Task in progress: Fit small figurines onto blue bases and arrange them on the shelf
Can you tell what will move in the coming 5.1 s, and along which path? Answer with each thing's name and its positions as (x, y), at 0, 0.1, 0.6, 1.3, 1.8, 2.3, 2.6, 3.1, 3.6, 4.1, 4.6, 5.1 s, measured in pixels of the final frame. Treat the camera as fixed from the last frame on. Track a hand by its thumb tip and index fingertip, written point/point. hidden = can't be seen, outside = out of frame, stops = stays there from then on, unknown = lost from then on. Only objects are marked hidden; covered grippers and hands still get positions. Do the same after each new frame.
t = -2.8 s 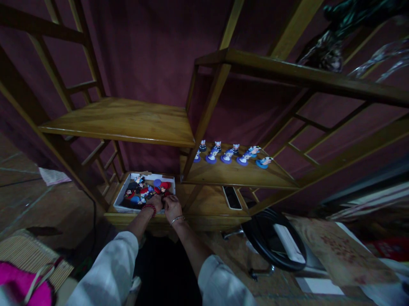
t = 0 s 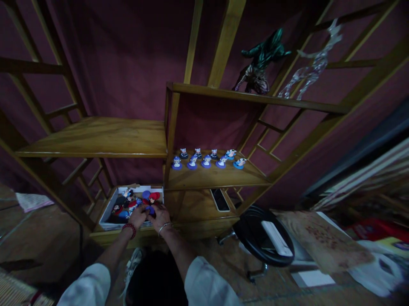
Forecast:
round blue-purple base: (150, 210) (151, 210) (151, 212) (159, 211) (161, 214) (162, 214) (162, 215) (161, 217) (155, 222) (154, 224) (151, 222) (151, 220)
left hand: (148, 211)/(152, 209) (148, 210)/(152, 208) (148, 212)/(152, 210) (157, 210)/(159, 207) (158, 209)/(161, 207) (160, 212)/(162, 207) (160, 214)/(163, 207) (159, 220)/(161, 212) (154, 222)/(153, 219) (154, 223)/(151, 220) (149, 222)/(148, 217) (149, 223)/(148, 217)
right hand: (147, 217)/(149, 207) (147, 217)/(149, 206) (150, 218)/(150, 207) (163, 214)/(157, 207) (166, 217)/(159, 208) (166, 218)/(162, 209) (167, 218)/(163, 209) (166, 220)/(162, 214) (161, 221)/(158, 214) (158, 220)/(154, 217) (155, 216)/(151, 215) (155, 214)/(151, 214)

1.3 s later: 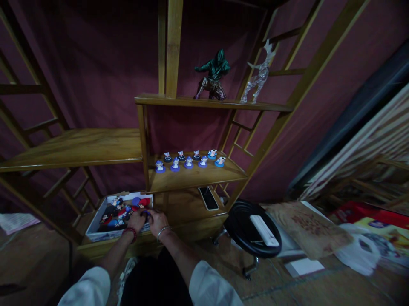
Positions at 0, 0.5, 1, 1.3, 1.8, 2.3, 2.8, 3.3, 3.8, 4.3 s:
round blue-purple base: (146, 215) (148, 217) (148, 217) (148, 217) (146, 220) (141, 226) (140, 228) (138, 226) stops
left hand: (144, 214)/(147, 211) (145, 213)/(148, 211) (147, 215)/(149, 210) (146, 217)/(149, 210) (145, 223)/(146, 215) (141, 226)/(139, 222) (140, 227)/(138, 224) (136, 226)/(135, 222) stops
right hand: (150, 217)/(144, 211) (152, 219)/(146, 212) (152, 220)/(148, 212) (153, 220)/(149, 212) (152, 222)/(147, 217) (147, 224)/(145, 217) (144, 223)/(141, 221) (142, 220)/(139, 219) (142, 219)/(139, 219) (143, 217)/(141, 216)

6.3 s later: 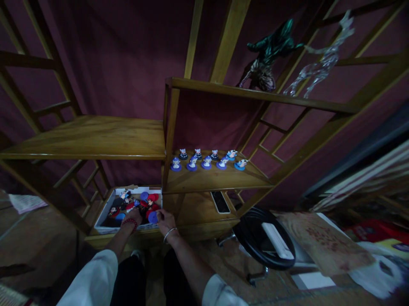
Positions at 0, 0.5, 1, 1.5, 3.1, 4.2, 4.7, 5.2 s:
round blue-purple base: (153, 218) (153, 217) (153, 218) (153, 225) hidden (189, 248) (190, 250) (186, 251)
small white and purple figurine: hidden hidden hidden (146, 212) (182, 229) (196, 232) stops
left hand: (141, 216)/(140, 215) (140, 213)/(140, 214) (143, 210)/(145, 205) (148, 214)/(148, 213) unknown
right hand: (159, 212)/(154, 213) (158, 214)/(154, 213) (158, 217)/(154, 213) (158, 223)/(155, 217) (188, 237)/(186, 230) (195, 242)/(194, 223) (196, 240)/(192, 227) (195, 237)/(193, 228)

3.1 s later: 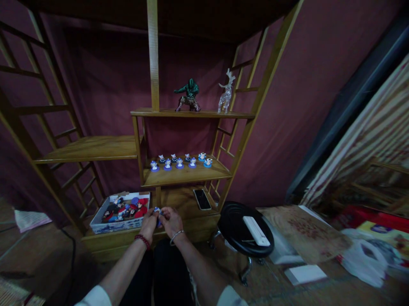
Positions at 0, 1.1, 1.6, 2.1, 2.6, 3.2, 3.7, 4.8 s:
round blue-purple base: hidden (162, 223) (161, 223) (158, 224) (153, 224) (145, 220) stops
small white and purple figurine: (157, 211) (167, 212) (165, 213) (166, 212) (164, 214) (157, 213) (154, 214) (152, 214)
right hand: (161, 216)/(160, 211) (165, 217)/(166, 206) (165, 215)/(165, 209) (165, 214)/(166, 210) (164, 213)/(165, 210) (157, 214)/(160, 207) (154, 216)/(157, 207) (152, 218)/(155, 207)

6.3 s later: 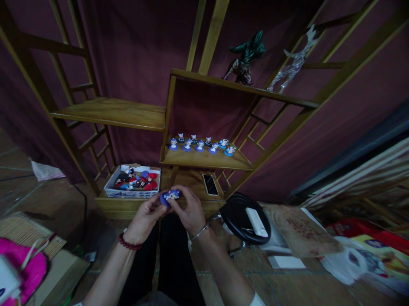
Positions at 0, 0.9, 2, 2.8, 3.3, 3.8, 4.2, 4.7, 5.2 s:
left hand: (167, 206)/(168, 192) (166, 207)/(168, 199) (165, 203)/(169, 196) (167, 203)/(170, 198) (167, 204)/(170, 200) (167, 203)/(166, 194) (168, 202)/(165, 190) (164, 202)/(165, 195) (162, 199)/(164, 194)
right hand: (172, 200)/(171, 189) (170, 202)/(168, 193) (173, 196)/(173, 184) (175, 198)/(173, 186) (174, 199)/(169, 189) (171, 198)/(167, 188) (170, 195)/(168, 187) (167, 197)/(165, 188) (166, 195)/(161, 186)

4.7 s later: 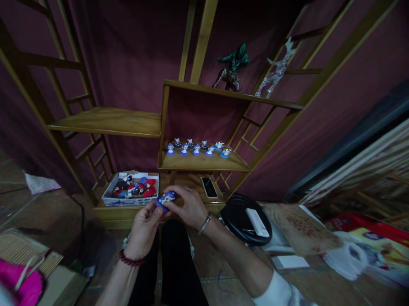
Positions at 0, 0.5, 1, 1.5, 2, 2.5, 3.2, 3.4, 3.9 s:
left hand: (163, 208)/(164, 201) (161, 205)/(162, 200) (160, 206)/(159, 197) (164, 208)/(157, 195) (162, 209)/(161, 199) (162, 209)/(162, 200) (164, 209)/(165, 200) (165, 211)/(166, 201) (168, 209)/(167, 196)

